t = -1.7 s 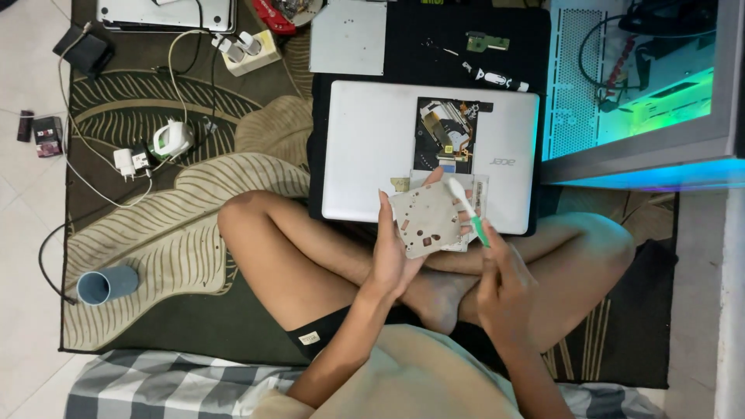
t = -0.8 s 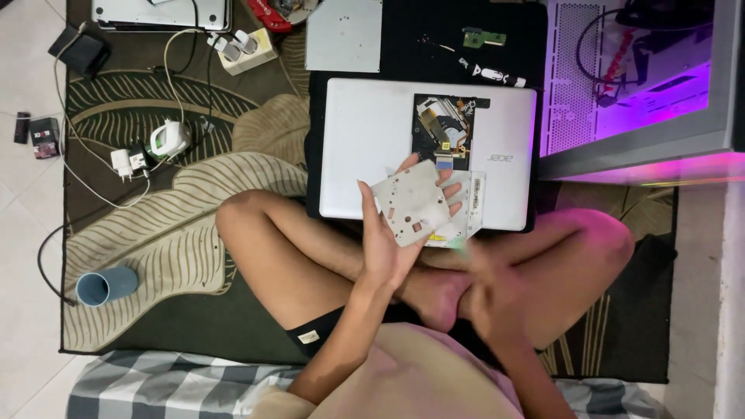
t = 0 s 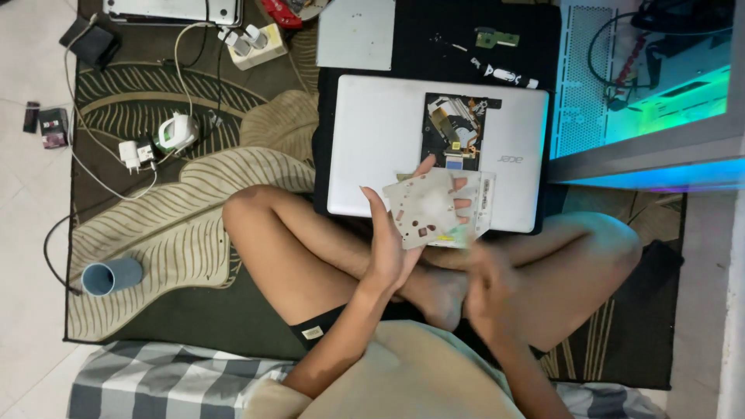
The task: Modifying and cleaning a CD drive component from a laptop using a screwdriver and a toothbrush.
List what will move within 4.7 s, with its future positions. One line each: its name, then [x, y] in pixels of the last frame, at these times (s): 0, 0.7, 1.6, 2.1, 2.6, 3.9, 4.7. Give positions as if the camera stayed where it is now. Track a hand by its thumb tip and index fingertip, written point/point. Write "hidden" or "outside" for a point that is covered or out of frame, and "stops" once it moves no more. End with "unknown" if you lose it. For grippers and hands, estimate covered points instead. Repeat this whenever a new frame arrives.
perforated metal cover plate: [421, 208] [416, 210] [439, 208] [404, 227] [413, 229] [400, 209] [411, 227]
green and white toothbrush: [460, 236] [455, 235] [487, 245] [459, 242] [447, 254] [449, 260] [474, 256]
left hand: [358, 187]/[431, 157] [347, 187]/[433, 157] [399, 208]/[406, 173] [360, 217]/[425, 174] [379, 228]/[437, 186] [347, 188]/[400, 165] [367, 181]/[420, 179]
right hand: [474, 264]/[463, 243] [470, 269]/[456, 241] [463, 243]/[471, 254] [471, 269]/[461, 240] [475, 273]/[462, 241] [476, 288]/[460, 265] [488, 271]/[479, 247]

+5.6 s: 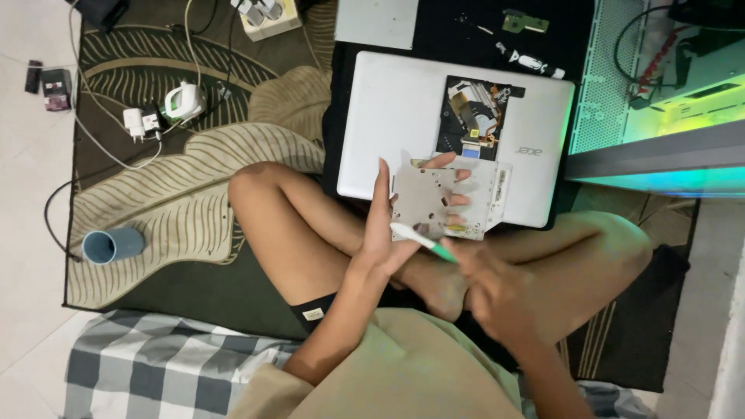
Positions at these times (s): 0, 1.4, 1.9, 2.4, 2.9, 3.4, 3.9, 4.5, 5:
perforated metal cover plate: [423, 201] [443, 191] [441, 186] [430, 175] [428, 193] [440, 195] [451, 196] [423, 176] [446, 181]
green and white toothbrush: [438, 248] [496, 206] [482, 201] [483, 226] [501, 216] [499, 203] [488, 199] [477, 212] [457, 233]
left hand: [384, 160]/[454, 155] [393, 170]/[429, 145] [392, 173]/[420, 139] [377, 164]/[402, 131] [414, 173]/[427, 170] [425, 188]/[429, 152] [438, 189]/[438, 152] [410, 172]/[410, 141] [449, 201]/[438, 166]
right hand: [484, 269]/[455, 238] [497, 242]/[491, 213] [496, 240]/[481, 208] [496, 249]/[488, 223] [525, 230]/[517, 207] [517, 225]/[506, 201] [504, 227]/[497, 201] [489, 239]/[486, 213] [488, 253]/[477, 233]

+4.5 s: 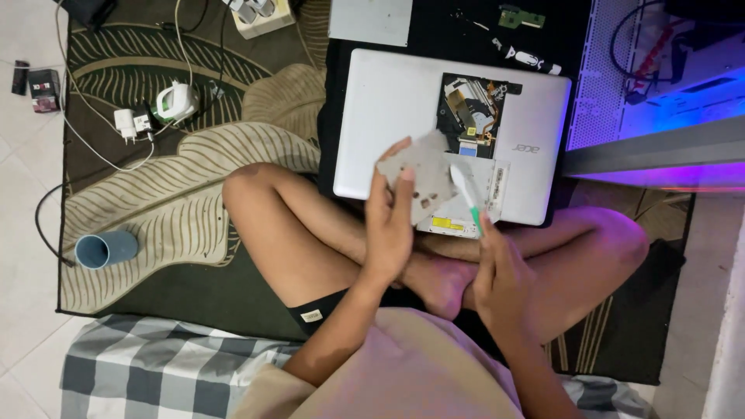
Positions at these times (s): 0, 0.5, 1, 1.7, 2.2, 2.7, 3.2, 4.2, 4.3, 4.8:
perforated metal cover plate: [420, 176] [443, 181] [450, 193] outside [581, 15] [580, 26] [568, 28] stops
green and white toothbrush: [475, 212] [456, 233] [453, 224] [552, 147] [570, 143] [566, 145] [529, 157] [535, 169] [522, 174] [523, 152]
left hand: [408, 173]/[406, 141] [447, 201]/[435, 166] [437, 216]/[425, 176] outside outside [569, 6]/outside [459, 163]/[457, 114] [457, 181]/[449, 113] [457, 181]/[450, 111] [458, 180]/[452, 107]
right hand: [488, 238]/[484, 212] [486, 253]/[475, 232] [501, 244]/[486, 222] [541, 182]/[544, 155] [547, 185]/[544, 158] [547, 186]/[543, 159] [532, 186]/[519, 162] [549, 217]/[532, 186] [546, 210]/[527, 181] [550, 183]/[526, 159]

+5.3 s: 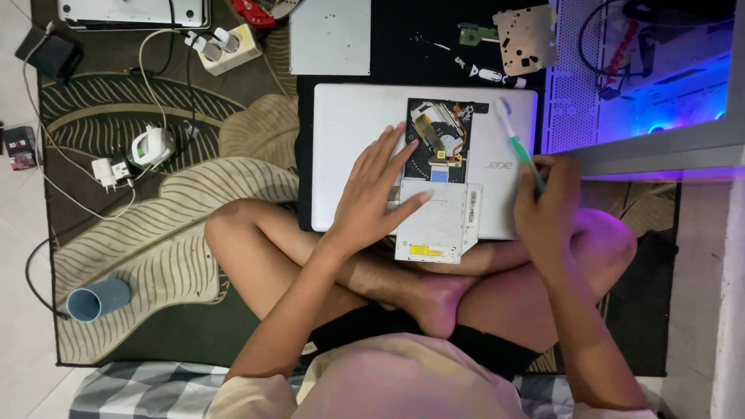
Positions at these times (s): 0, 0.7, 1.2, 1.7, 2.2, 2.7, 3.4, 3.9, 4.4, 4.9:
green and white toothbrush: [519, 149] [497, 144] [495, 114] stops
orange ribbon cable: [424, 126] [424, 126] [424, 126] [424, 126] [424, 126] [423, 132] [391, 97] [391, 79] stops
left hand: [430, 198]/[418, 141] [428, 189]/[419, 156] [427, 185]/[418, 159] [426, 185]/[418, 161] [426, 185]/[418, 163] [426, 186]/[418, 164] [422, 187]/[415, 165] [426, 187]/[421, 152] [426, 188]/[423, 157] [427, 189]/[425, 158]
right hand: [529, 167]/[535, 162] [497, 155]/[508, 151] [441, 164]/[444, 159] [441, 167]/[439, 166] [440, 168]/[439, 168] [438, 153]/[444, 149] [411, 77]/[413, 71] [475, 161]/[434, 142] [469, 165]/[428, 122] [470, 167]/[432, 129]

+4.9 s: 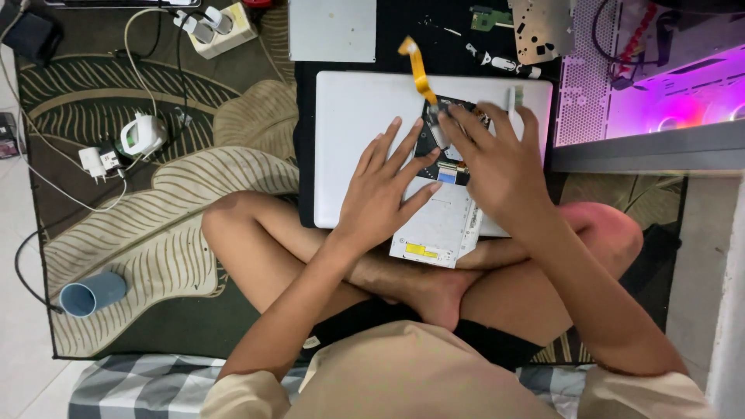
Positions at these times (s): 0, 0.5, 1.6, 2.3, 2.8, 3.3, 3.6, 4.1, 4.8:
left hand: [441, 187]/[438, 154] [442, 185]/[441, 155] [441, 184]/[441, 155] [443, 184]/[441, 155] [442, 184]/[441, 154] [441, 184]/[442, 154] [442, 184]/[443, 156] [444, 185]/[444, 154] [382, 197]/[388, 191]
right hand: [484, 163]/[446, 122] [490, 175]/[451, 130] [488, 172]/[452, 130] [478, 167]/[447, 121] [472, 159]/[446, 119] [480, 161]/[446, 116] [489, 180]/[454, 140] [498, 177]/[464, 147] [501, 275]/[499, 261]

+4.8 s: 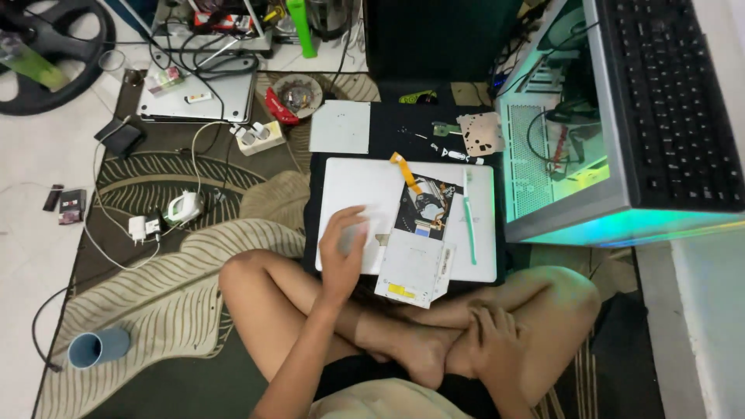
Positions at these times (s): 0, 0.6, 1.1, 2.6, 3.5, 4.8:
black and white screwdriver: [458, 155] [458, 155] [458, 155] [458, 155] [458, 155] [500, 176]
left hand: [362, 228]/[366, 225] [356, 314]/[357, 317] [368, 337]/[367, 344] [387, 329]/[368, 332] [369, 315]/[376, 313] [360, 301]/[365, 306]
right hand: [472, 322]/[471, 309] [413, 319]/[409, 306] [402, 323]/[404, 305] [379, 384]/[385, 345] [436, 339]/[426, 334] [511, 172]/[510, 162]

